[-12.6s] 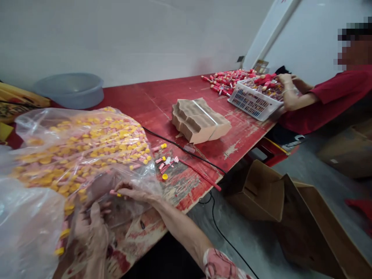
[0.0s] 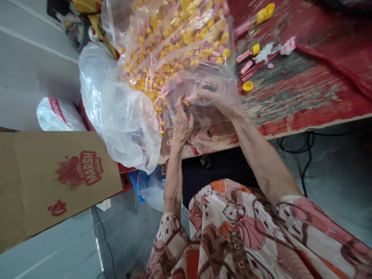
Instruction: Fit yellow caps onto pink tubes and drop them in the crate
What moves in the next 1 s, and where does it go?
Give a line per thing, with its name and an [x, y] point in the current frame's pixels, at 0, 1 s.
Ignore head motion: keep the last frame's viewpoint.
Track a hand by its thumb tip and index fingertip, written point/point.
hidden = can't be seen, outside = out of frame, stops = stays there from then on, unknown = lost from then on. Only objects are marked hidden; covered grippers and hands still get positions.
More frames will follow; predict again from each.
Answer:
pink tube with yellow cap: [189, 99] [184, 115]
left hand: [196, 106]/[189, 97] [178, 108]/[177, 113]
right hand: [192, 93]/[201, 98] [189, 113]/[190, 115]

